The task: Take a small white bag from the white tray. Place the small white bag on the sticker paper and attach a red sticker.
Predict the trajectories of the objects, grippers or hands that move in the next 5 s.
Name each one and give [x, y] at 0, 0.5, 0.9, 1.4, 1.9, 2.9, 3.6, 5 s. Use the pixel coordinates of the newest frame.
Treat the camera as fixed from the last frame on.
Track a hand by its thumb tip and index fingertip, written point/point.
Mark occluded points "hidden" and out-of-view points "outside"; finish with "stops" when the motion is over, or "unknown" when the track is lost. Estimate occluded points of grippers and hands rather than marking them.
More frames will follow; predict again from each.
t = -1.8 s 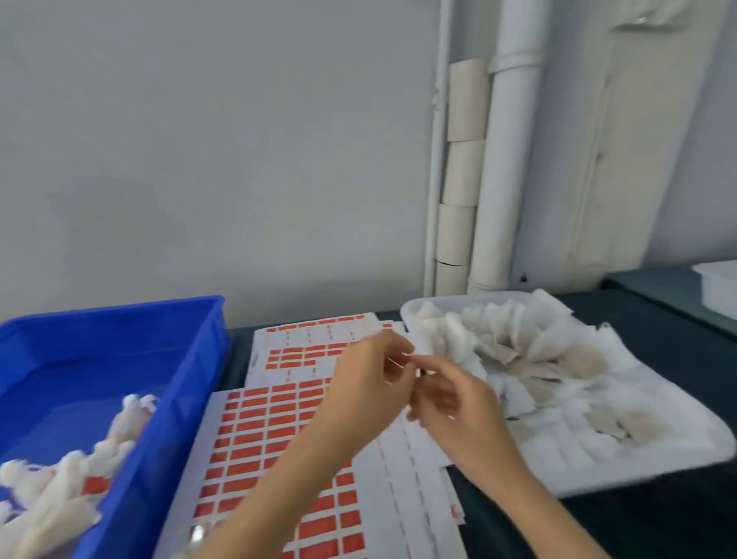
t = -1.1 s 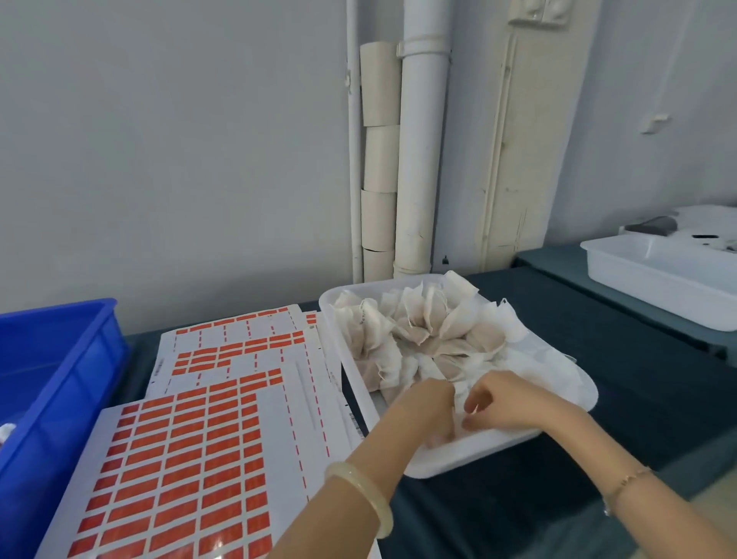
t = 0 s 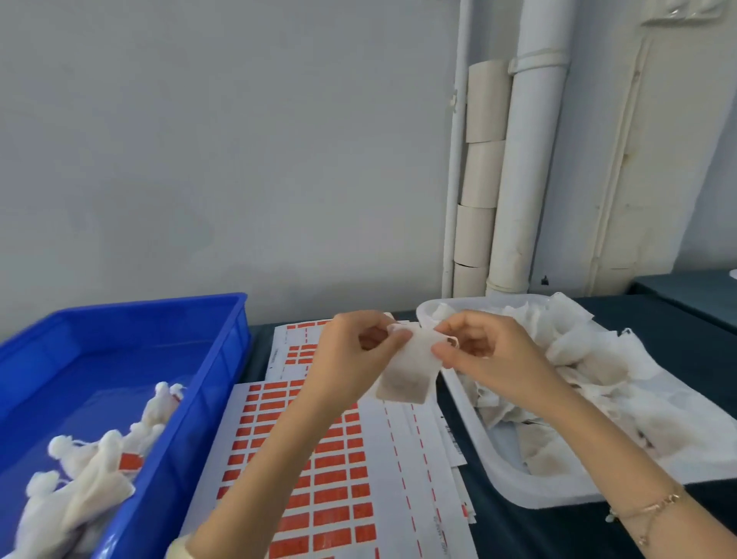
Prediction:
small white drawstring bag: [409, 364] [324, 437] [332, 447] [325, 449] [326, 457] [332, 430] [324, 417] [327, 425]
left hand: [408, 328]/[406, 332] [319, 403]/[322, 411] [345, 415]/[329, 411] [337, 406]/[336, 410] [335, 413]/[342, 426] [334, 411]/[350, 424] [338, 423]/[335, 395] [328, 404]/[334, 407]
right hand: [432, 347]/[433, 337] [326, 405]/[328, 408] [344, 415]/[347, 415] [347, 416]/[342, 412] [349, 411]/[345, 407] [395, 376]/[394, 372] [333, 427]/[330, 431] [339, 420]/[336, 416]

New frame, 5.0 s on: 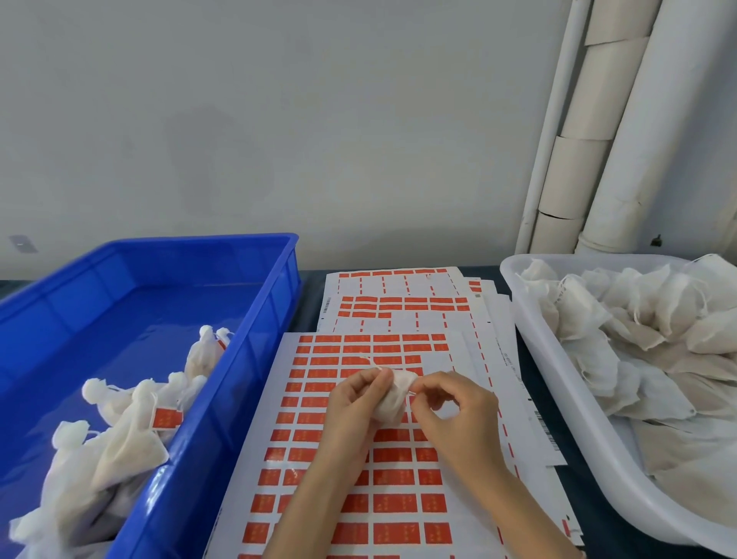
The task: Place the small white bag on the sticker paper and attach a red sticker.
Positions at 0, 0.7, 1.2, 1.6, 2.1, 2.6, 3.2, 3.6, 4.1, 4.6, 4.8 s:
small white drawstring bag: [393, 396] [399, 395] [401, 397] [399, 400] [392, 409] [395, 412] [397, 414] [392, 417] [396, 419] [393, 425] [394, 427]
left hand: [395, 372]/[401, 375] [400, 373]/[413, 375] [405, 378]/[411, 375] [401, 383]/[393, 372] [398, 388]/[395, 373] [399, 392]/[394, 383] [400, 378]/[410, 376] [385, 362]/[418, 370] [409, 367]/[427, 387] [393, 375]/[402, 385] [393, 376]/[403, 383]
right hand: [407, 392]/[406, 388] [410, 390]/[408, 382] [412, 396]/[414, 380] [407, 396]/[404, 383] [405, 399]/[402, 379] [406, 401]/[405, 390] [417, 382]/[418, 376] [421, 385]/[427, 374] [442, 373]/[449, 364] [453, 369]/[466, 345] [453, 350]/[463, 337]

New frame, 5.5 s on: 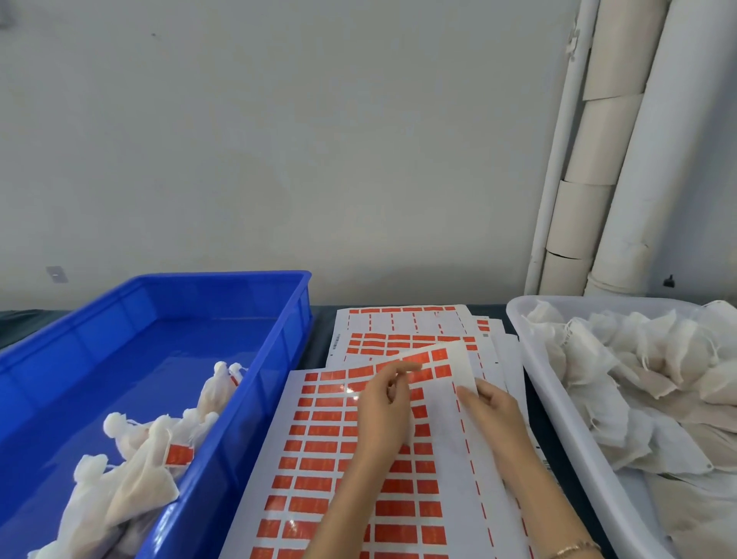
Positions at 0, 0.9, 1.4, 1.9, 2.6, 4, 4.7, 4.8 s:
red sticker: [435, 372] [435, 376] [433, 378] [432, 381] [429, 377] [460, 405] [465, 399] [469, 395]
left hand: [410, 369]/[421, 361] [440, 386]/[437, 371] [436, 381]/[435, 368] [437, 381]/[434, 372] [421, 371]/[420, 368] [410, 378]/[424, 368] [430, 393]/[429, 397] [429, 392]/[428, 395]
right hand: [457, 383]/[452, 381] [453, 393]/[456, 395] [454, 385]/[448, 389] [452, 388]/[445, 396] [454, 384]/[449, 397] [443, 388]/[426, 393] [461, 379]/[437, 375] [463, 380]/[444, 374]

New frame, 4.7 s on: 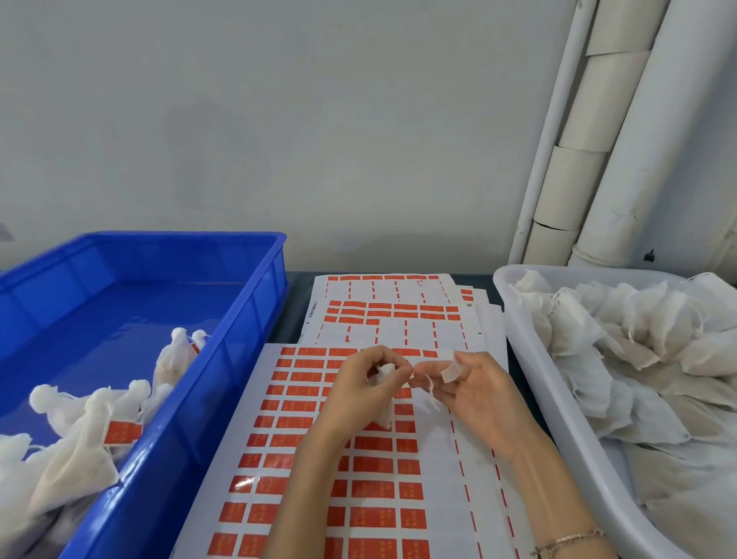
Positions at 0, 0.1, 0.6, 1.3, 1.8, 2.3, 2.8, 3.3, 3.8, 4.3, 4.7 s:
red sticker: [451, 371] [455, 367] [433, 367] [424, 373] [421, 374] [419, 380] [414, 378] [418, 371] [416, 367] [422, 368] [411, 375]
left hand: [412, 364]/[411, 368] [411, 363]/[410, 366] [427, 379]/[427, 379] [422, 370]/[417, 368] [419, 368]/[413, 368] [416, 366]/[415, 367] [412, 363]/[411, 368] [412, 359]/[411, 363] [413, 358]/[411, 363] [413, 360]/[417, 363] [404, 358]/[407, 370]
right hand: [446, 350]/[421, 345] [448, 351]/[427, 344] [436, 354]/[434, 354] [427, 359]/[430, 361] [425, 361]/[427, 363] [422, 364]/[423, 362] [419, 366]/[423, 346] [425, 360]/[423, 330] [419, 369]/[423, 349] [427, 365]/[430, 353] [419, 373]/[418, 361]

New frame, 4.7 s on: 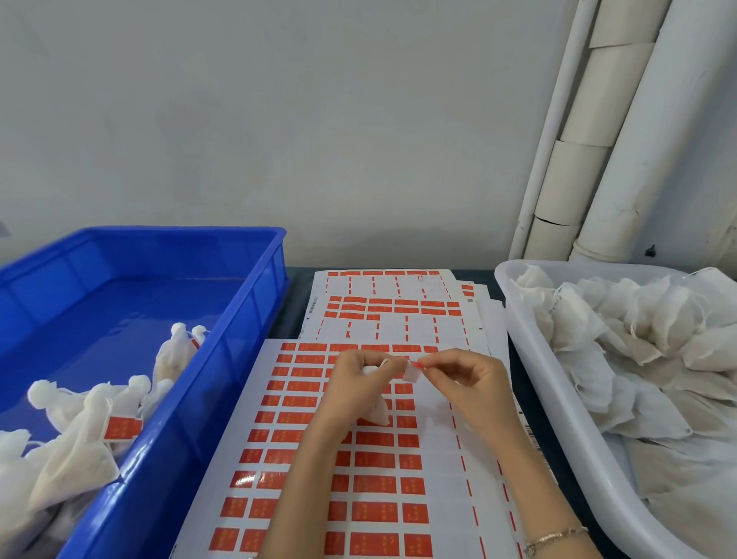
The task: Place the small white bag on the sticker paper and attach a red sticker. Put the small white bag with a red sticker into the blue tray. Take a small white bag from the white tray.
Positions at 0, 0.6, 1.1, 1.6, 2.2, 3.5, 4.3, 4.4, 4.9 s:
small white drawstring bag: [375, 406] [376, 406] [383, 403] [386, 394] [203, 359] hidden hidden hidden hidden
small white drawstring bag: hidden hidden hidden hidden hidden hidden outside outside [414, 412]
red sticker: [412, 370] [406, 367] [410, 364] [428, 359] [235, 356] hidden hidden hidden hidden
left hand: [405, 353]/[409, 365] [399, 348]/[404, 371] [413, 348]/[420, 356] [406, 355]/[416, 348] [217, 339]/[240, 321] [687, 414]/[705, 412] outside/[710, 415] outside/[715, 393] [441, 373]/[452, 370]
right hand: [421, 369]/[420, 357] [420, 375]/[413, 363] [412, 359]/[421, 346] [427, 352]/[430, 333] [179, 370]/[183, 325] [702, 427]/[677, 402] outside outside [454, 349]/[439, 323]

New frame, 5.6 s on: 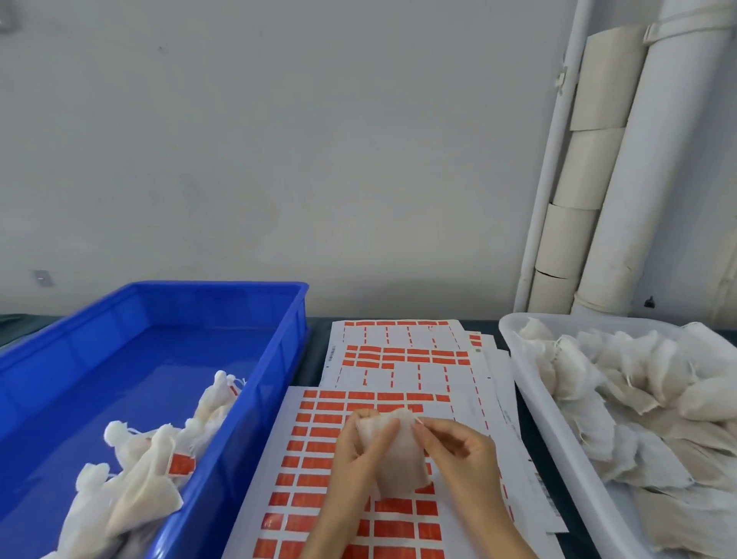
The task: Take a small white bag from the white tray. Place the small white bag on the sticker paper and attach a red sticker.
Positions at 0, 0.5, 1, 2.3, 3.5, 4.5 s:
small white drawstring bag: [394, 454] [403, 482] [404, 477] [383, 429] [394, 450] [390, 453]
left hand: [403, 423]/[391, 412] [422, 436]/[427, 447] [417, 439]/[422, 453] [399, 422]/[397, 421] [394, 418]/[403, 436] [397, 424]/[397, 427]
right hand: [411, 427]/[414, 420] [420, 427]/[419, 420] [457, 409]/[455, 405] [397, 446]/[387, 444] [405, 447]/[399, 438] [403, 454]/[405, 429]

